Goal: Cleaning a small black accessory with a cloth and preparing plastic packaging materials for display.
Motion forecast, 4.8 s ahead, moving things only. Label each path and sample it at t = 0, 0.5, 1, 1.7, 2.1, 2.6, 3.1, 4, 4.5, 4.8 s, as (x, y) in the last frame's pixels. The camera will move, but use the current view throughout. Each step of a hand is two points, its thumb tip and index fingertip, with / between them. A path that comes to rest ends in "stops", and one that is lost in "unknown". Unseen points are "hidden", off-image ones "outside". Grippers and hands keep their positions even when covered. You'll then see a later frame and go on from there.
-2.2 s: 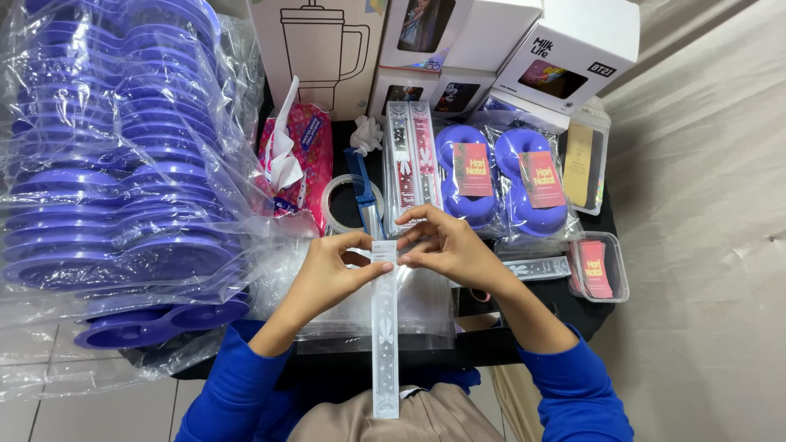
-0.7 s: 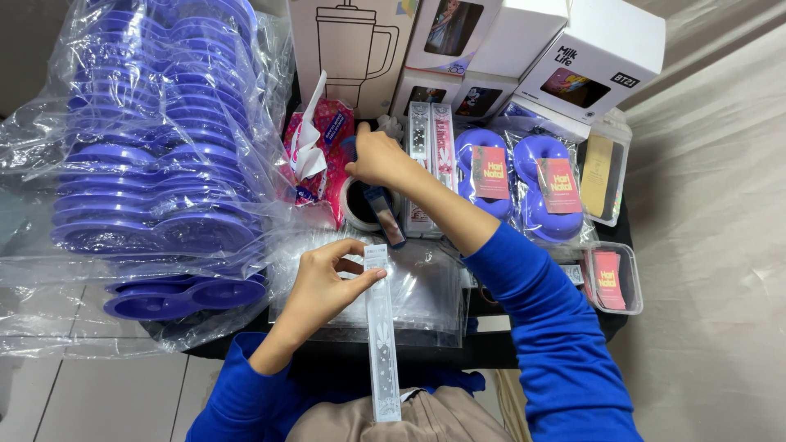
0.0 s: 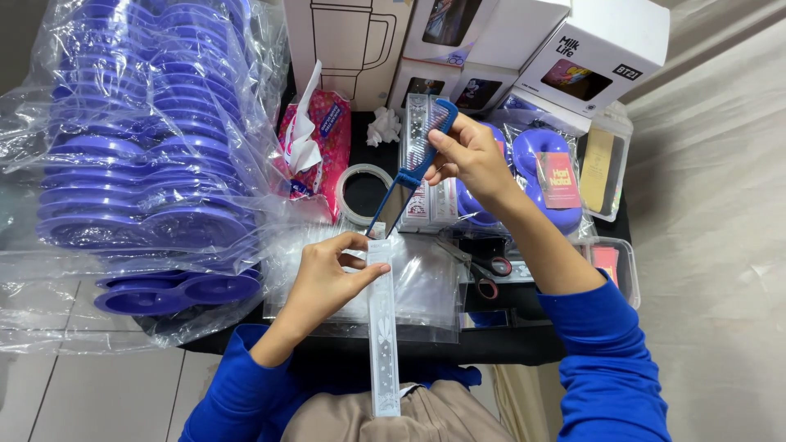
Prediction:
blue folding comb with mirror: (410, 176) (414, 173) (407, 183) (404, 190) (383, 215) (378, 233) (386, 240) (385, 325) hidden hidden
right hand: (431, 132)/(425, 137) (436, 128)/(428, 132) (429, 138)/(419, 142) (417, 147)/(409, 151) (382, 170)/(377, 165) (380, 202)/(374, 172) (390, 219)/(388, 171) (378, 254)/(382, 253) (375, 268)/(383, 266) (374, 261)/(381, 258)

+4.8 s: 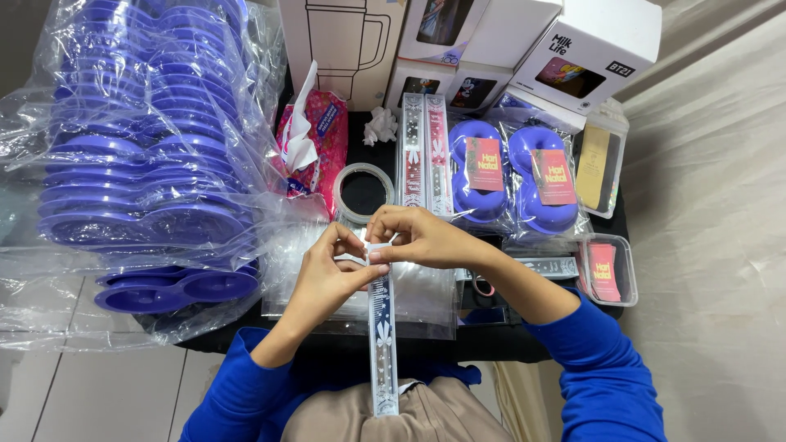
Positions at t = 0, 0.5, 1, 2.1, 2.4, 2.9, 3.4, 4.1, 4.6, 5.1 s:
long clear box with rabbit print: (382, 329) (375, 320) (378, 325) (379, 327) (378, 329) (372, 326) (376, 324) (376, 327) (358, 281) (349, 253)
roll of clear tape: (364, 193) (364, 193) (364, 193) (364, 193) (364, 193) (364, 193) (364, 193) (364, 193) (362, 192) (361, 159)
left hand: (383, 269)/(359, 247) (374, 258)/(345, 228) (380, 267)/(360, 251) (375, 263)/(373, 260) (373, 266)/(363, 254) (364, 255)/(360, 240) (371, 256)/(370, 252) (369, 271)/(367, 253) (332, 224)/(326, 206) (328, 181)/(331, 169)
right hand: (370, 256)/(376, 253) (381, 226)/(377, 212) (383, 268)/(383, 247) (389, 266)/(392, 235) (389, 268)/(392, 239) (383, 255)/(386, 228) (387, 254)/(389, 238) (387, 259)/(381, 254) (367, 205)/(363, 209) (374, 187)/(375, 178)

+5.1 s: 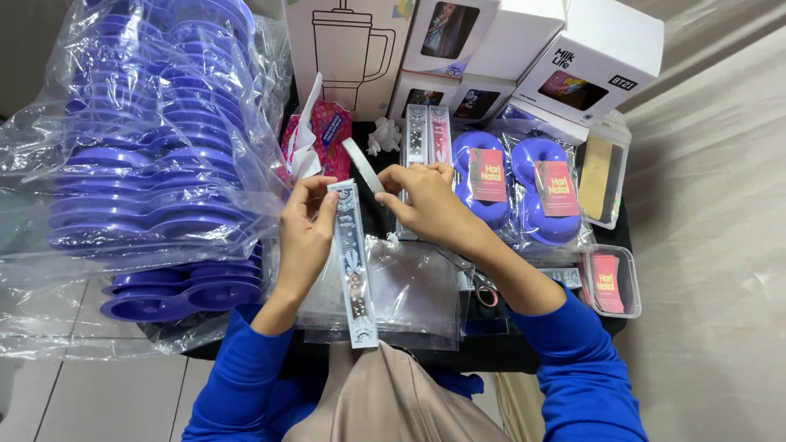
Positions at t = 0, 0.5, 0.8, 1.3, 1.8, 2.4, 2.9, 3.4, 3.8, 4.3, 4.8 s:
long clear box with rabbit print: (354, 265) (376, 264) stops
roll of clear tape: (365, 169) (384, 170) (382, 176) (385, 203) (398, 222) (393, 222) (379, 227) (377, 231) (375, 232) (376, 237) (397, 256)
left hand: (332, 191)/(335, 179) (354, 198)/(354, 192) (365, 207)/(362, 196) (398, 244)/(382, 201) (412, 271)/(407, 238) (411, 266)/(407, 236) (409, 266)/(404, 244) (408, 268)/(401, 246) (405, 270)/(397, 248) (408, 274)/(405, 249) (413, 283)/(398, 237)
right hand: (378, 197)/(378, 187) (404, 197)/(390, 189) (402, 206)/(389, 195) (393, 251)/(387, 244) (416, 251)/(415, 209) (423, 238)/(419, 235) (419, 243)/(415, 247) (417, 244)/(418, 246) (413, 247)/(413, 245) (416, 249)/(420, 252) (415, 246)/(420, 252)

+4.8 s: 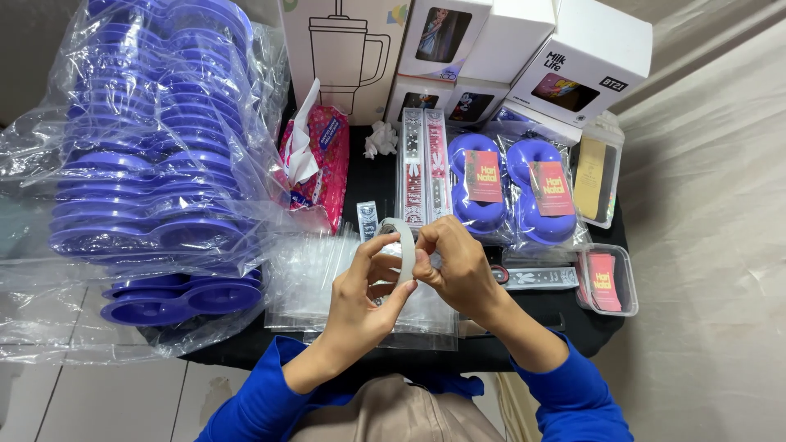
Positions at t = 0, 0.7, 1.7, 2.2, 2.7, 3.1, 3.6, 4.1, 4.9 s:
roll of clear tape: (395, 255) (396, 256) (396, 254) (399, 270) (417, 287) stops
black and pink scissors: (497, 274) (497, 274) (478, 271) (510, 282) (472, 273) (467, 271) (465, 270) (466, 269) (504, 284)
left hand: (411, 282)/(396, 237) (408, 280)/(406, 241) (402, 261)/(405, 239) (409, 262)/(400, 229) (428, 286)/(426, 245) (429, 290)/(428, 249) (426, 289)/(424, 248) (426, 290)/(423, 248) (424, 296)/(415, 225)
right hand: (414, 245)/(418, 251) (406, 249)/(415, 244) (497, 290)/(502, 279) (521, 306)/(527, 289) (470, 314)/(465, 274) (469, 310)/(462, 270) (469, 308)/(462, 270) (469, 309)/(461, 275) (516, 308)/(526, 290)

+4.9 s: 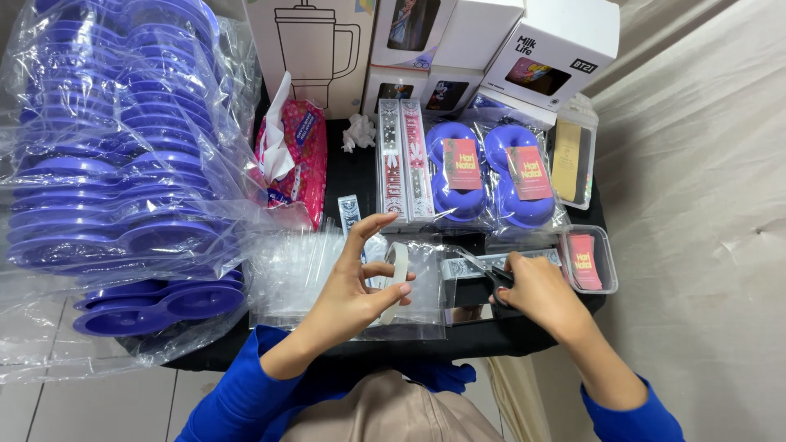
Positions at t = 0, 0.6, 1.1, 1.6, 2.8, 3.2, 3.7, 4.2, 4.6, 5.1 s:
long clear box with rabbit print: (352, 228) (352, 228) (352, 228) (352, 228) (352, 228) (359, 266) (361, 254) (364, 267) (359, 279) (359, 282)
roll of clear tape: (394, 281) (402, 289) (407, 289) (433, 274) stops
black and pink scissors: (489, 271) (480, 306) stops
small piece of clear tape: (407, 217) (412, 222) (419, 222) (379, 223) (393, 210) (378, 185) (370, 159) (374, 172) (373, 182) (367, 178)
left hand: (408, 288)/(395, 217) (416, 293)/(401, 221) (416, 299)/(406, 240) (385, 278)/(368, 225) (364, 240)/(333, 178) (361, 227)/(337, 191) (369, 226)/(348, 179) (360, 220)/(356, 196) (368, 229)/(362, 204) (372, 236)/(363, 208)
right hand: (502, 294)/(511, 275) (428, 266)/(407, 267) (417, 269)/(410, 252) (438, 246)/(430, 244) (403, 209)/(409, 212) (387, 202)/(385, 186) (370, 198)/(374, 164) (370, 217)/(379, 175) (375, 226)/(379, 184) (376, 236)/(375, 183)

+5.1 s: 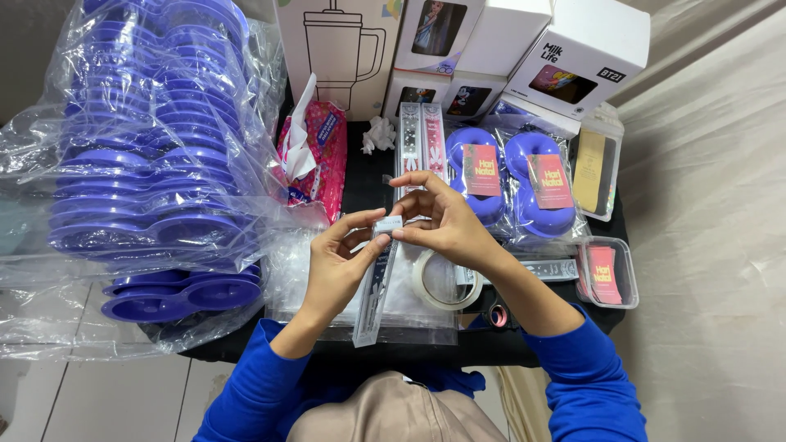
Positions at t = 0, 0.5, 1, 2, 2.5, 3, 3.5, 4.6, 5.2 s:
long clear box with rabbit print: (377, 281) (376, 280) (371, 281) (372, 284) (377, 292) (383, 297) (380, 297) (381, 298) (379, 304)
small piece of clear tape: (387, 179) (386, 184) (390, 189) (397, 207) (401, 238) (402, 246) (403, 248) (402, 255) hidden
left hand: (389, 237)/(381, 209) (386, 237)/(382, 208) (389, 238)/(389, 222) (391, 248)/(389, 235) (398, 260)/(397, 245) (402, 264)/(398, 249) (402, 266)/(396, 249) (404, 273)/(398, 255) (402, 285)/(398, 267)
right hand: (393, 237)/(394, 184) (393, 240)/(394, 187) (397, 227)/(397, 190) (407, 228)/(405, 201) (404, 242)/(405, 241) (401, 249)/(408, 251) (402, 253)/(409, 253) (399, 259)/(402, 265) (405, 274)/(406, 273)

